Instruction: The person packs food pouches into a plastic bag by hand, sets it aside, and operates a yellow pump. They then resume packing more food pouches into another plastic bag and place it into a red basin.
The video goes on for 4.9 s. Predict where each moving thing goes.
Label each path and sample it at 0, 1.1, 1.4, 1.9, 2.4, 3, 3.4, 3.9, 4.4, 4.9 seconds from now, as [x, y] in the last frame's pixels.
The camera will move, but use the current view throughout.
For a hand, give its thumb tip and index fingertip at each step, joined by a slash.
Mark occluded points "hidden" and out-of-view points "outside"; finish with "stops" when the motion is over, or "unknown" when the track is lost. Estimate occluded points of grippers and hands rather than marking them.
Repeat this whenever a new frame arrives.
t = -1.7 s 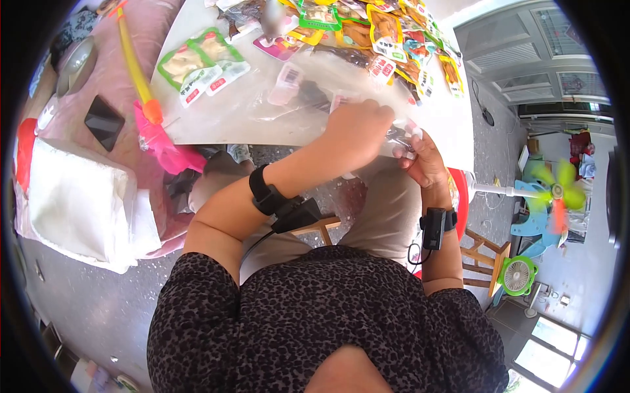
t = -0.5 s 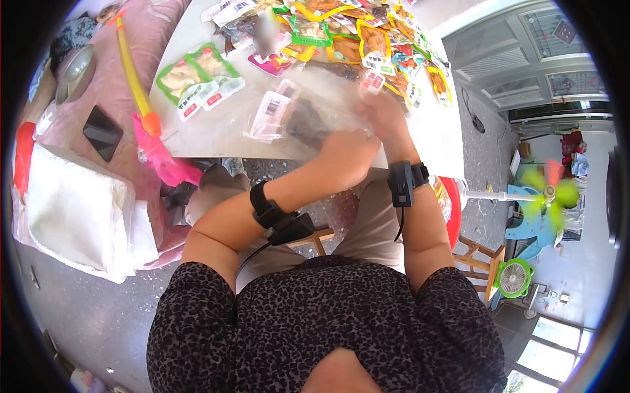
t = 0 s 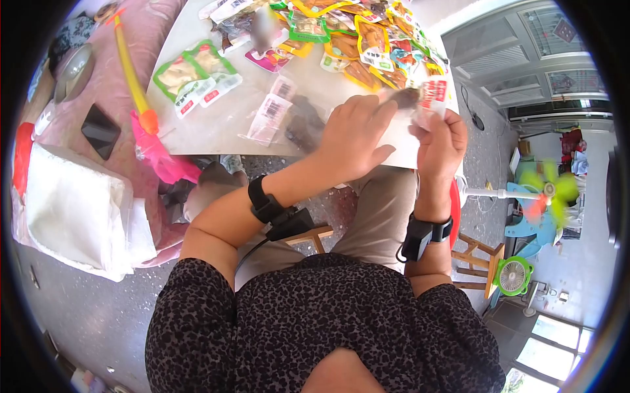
clear zip bag with dark meat pouches: [305, 118] [310, 131] [313, 128] [306, 126] [314, 129] [320, 132] [312, 130] [316, 130] [377, 169] [399, 172]
dark drumstick pouch with white label: [411, 97] [405, 126] [405, 128] [418, 161] [401, 162] [354, 128] [327, 120] [330, 117] hidden hidden
left hand: [389, 142]/[392, 105] [381, 120]/[383, 128] [379, 117]/[382, 124] [354, 160]/[351, 153] [364, 153]/[360, 149] [375, 165]/[372, 159] [377, 167]/[374, 159] [369, 141]/[362, 137] [395, 149]/[387, 147] [410, 172]/[403, 165]
right hand: [435, 114]/[434, 109] [440, 148]/[435, 146] [422, 159]/[421, 149] [437, 183]/[435, 175] [425, 173]/[422, 168] [394, 147]/[390, 141] [378, 147]/[371, 147] [385, 148]/[380, 143] [403, 154]/[397, 155] [412, 147]/[401, 153]

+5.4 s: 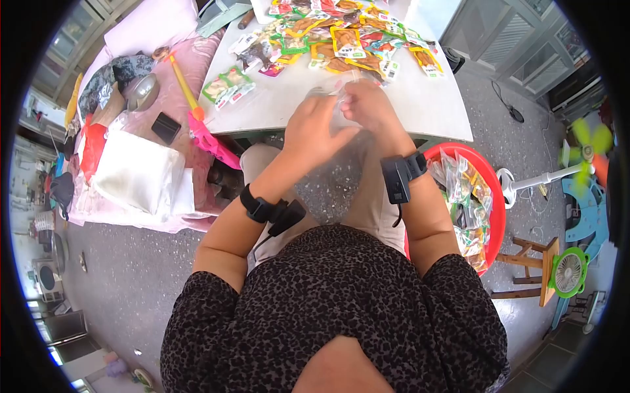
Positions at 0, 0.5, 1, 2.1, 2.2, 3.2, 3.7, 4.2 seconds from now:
clear zip bag with dark meat pouches: [337, 103] [327, 97] [335, 140] [359, 195] [362, 193] [488, 223] [491, 206] [491, 206]
left hand: [346, 126]/[334, 102] [306, 89]/[304, 89] [308, 112]/[311, 111] [362, 169]/[359, 168] [366, 165]/[362, 163] [287, 155]/[286, 153] [283, 153]/[283, 152] [279, 156]/[278, 153]
right hand: [347, 86]/[345, 88] [364, 90]/[368, 84] [372, 118]/[373, 116] [368, 196]/[373, 185] [366, 189]/[373, 179] [490, 234]/[486, 237] [494, 247]/[495, 252] [468, 203]/[468, 202]

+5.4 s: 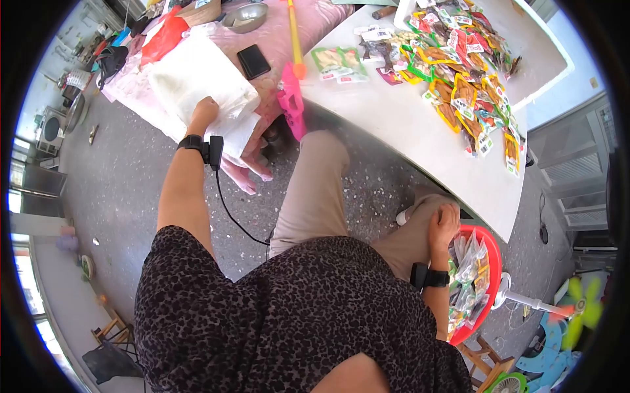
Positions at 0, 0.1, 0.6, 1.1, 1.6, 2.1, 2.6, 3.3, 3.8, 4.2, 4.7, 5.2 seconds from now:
clear plastic zip bag: [202, 86] [204, 88] [212, 93] [281, 97] [403, 166] [414, 175] [403, 195] [413, 85] [392, 104] [392, 104] [388, 109] [394, 112]
yellow-edged food pouch: hidden hidden [475, 132] [475, 132] [475, 132] [475, 132] [475, 132] [475, 132] [475, 132] [475, 131] [477, 151] [449, 152]
left hand: [217, 103]/[212, 104] [218, 103]/[212, 102] [210, 99]/[208, 100] [282, 91]/[292, 85] [391, 147]/[394, 150] [411, 164]/[406, 164] [414, 184]/[414, 171] [414, 117]/[420, 112] [414, 129]/[412, 127] [414, 129]/[412, 128] [417, 131]/[413, 131] [424, 135]/[420, 134]

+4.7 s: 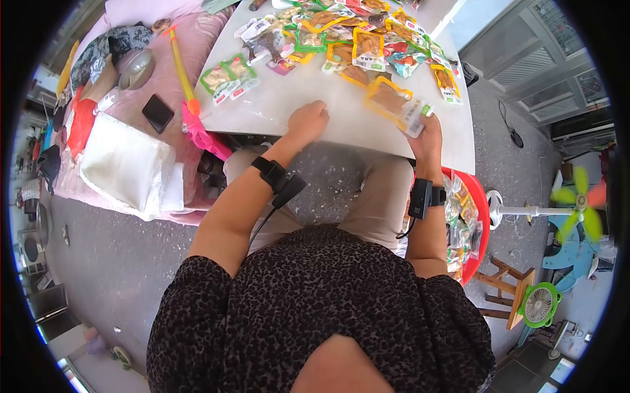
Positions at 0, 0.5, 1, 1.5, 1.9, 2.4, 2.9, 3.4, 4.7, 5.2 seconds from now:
clear plastic zip bag: [283, 106] [289, 106] [297, 110] [290, 105] [290, 104] [289, 106] [292, 114] [291, 115] [296, 111] [296, 111]
yellow-edged food pouch: [397, 104] [365, 120] [314, 110] [302, 103] [301, 102] [301, 104] [301, 110] [289, 111] [301, 99] [300, 99]
yellow-edged food pouch: [368, 49] [368, 49] [368, 49] [368, 49] [371, 47] [387, 98] [366, 130] [323, 117] [290, 116] [290, 115]
left hand: [324, 112]/[322, 112] [332, 113]/[329, 112] [341, 115]/[337, 115] [329, 120]/[326, 120] [327, 123]/[326, 121] [328, 119]/[326, 120] [337, 120]/[333, 120] [343, 126]/[339, 125] [332, 130]/[330, 131] [332, 129]/[330, 129]
right hand: [421, 115]/[413, 102] [391, 118]/[387, 112] [351, 115]/[351, 116] [378, 65]/[388, 64] [378, 66]/[384, 62] [413, 100]/[412, 97] [387, 124]/[385, 120] [353, 122]/[350, 116] [362, 88]/[363, 83] [346, 86]/[354, 77]

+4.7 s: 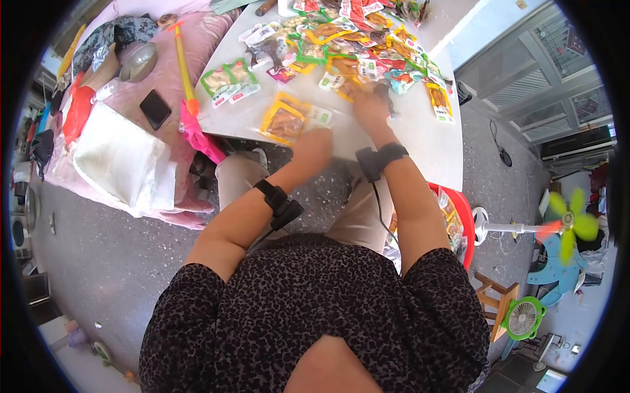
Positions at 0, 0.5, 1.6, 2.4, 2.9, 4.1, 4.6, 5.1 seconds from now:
clear plastic zip bag: [293, 120] [290, 124] [304, 138] [304, 155] [311, 166] [300, 160] [313, 167] [375, 233]
yellow-edged food pouch: [345, 88] [342, 89] [381, 126] [371, 156] [327, 125] [301, 116] hidden hidden
left hand: [327, 142]/[324, 142] [327, 140]/[325, 140] [329, 140]/[326, 138] [330, 137]/[327, 135] [338, 145]/[334, 141] [323, 168]/[329, 152] [310, 147]/[313, 142] [312, 146]/[314, 144]
right hand: [358, 102]/[359, 97] [344, 100]/[352, 91] [399, 139]/[389, 133] [399, 156]/[391, 147] [355, 136]/[347, 131] [337, 144]/[336, 140] [380, 129]/[380, 124] [360, 169]/[357, 147]

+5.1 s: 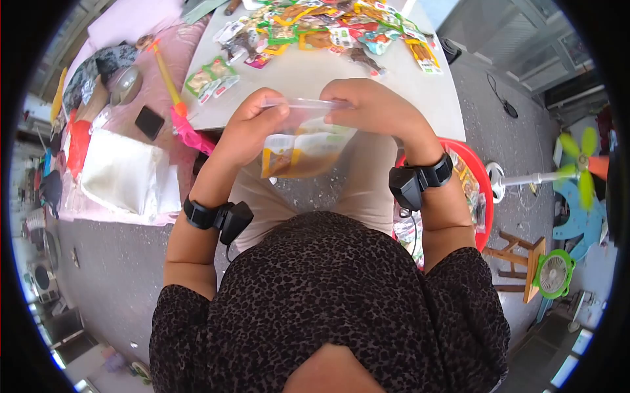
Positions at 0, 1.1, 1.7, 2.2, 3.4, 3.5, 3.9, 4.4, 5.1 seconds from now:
clear plastic zip bag: [305, 140] [450, 180] [471, 208] [441, 162] [423, 172] stops
left hand: [280, 108]/[283, 105] [271, 149]/[273, 148] [261, 160]/[261, 156] [279, 159]/[278, 154] [371, 345]/[374, 334] [371, 349]/[376, 338] [369, 346]/[377, 335] [369, 344]/[381, 335] [271, 155]/[267, 151]
right hand: [332, 118]/[325, 98] [453, 184]/[452, 184] [483, 204]/[483, 207] [442, 162]/[441, 161] [348, 153]/[349, 149] stops

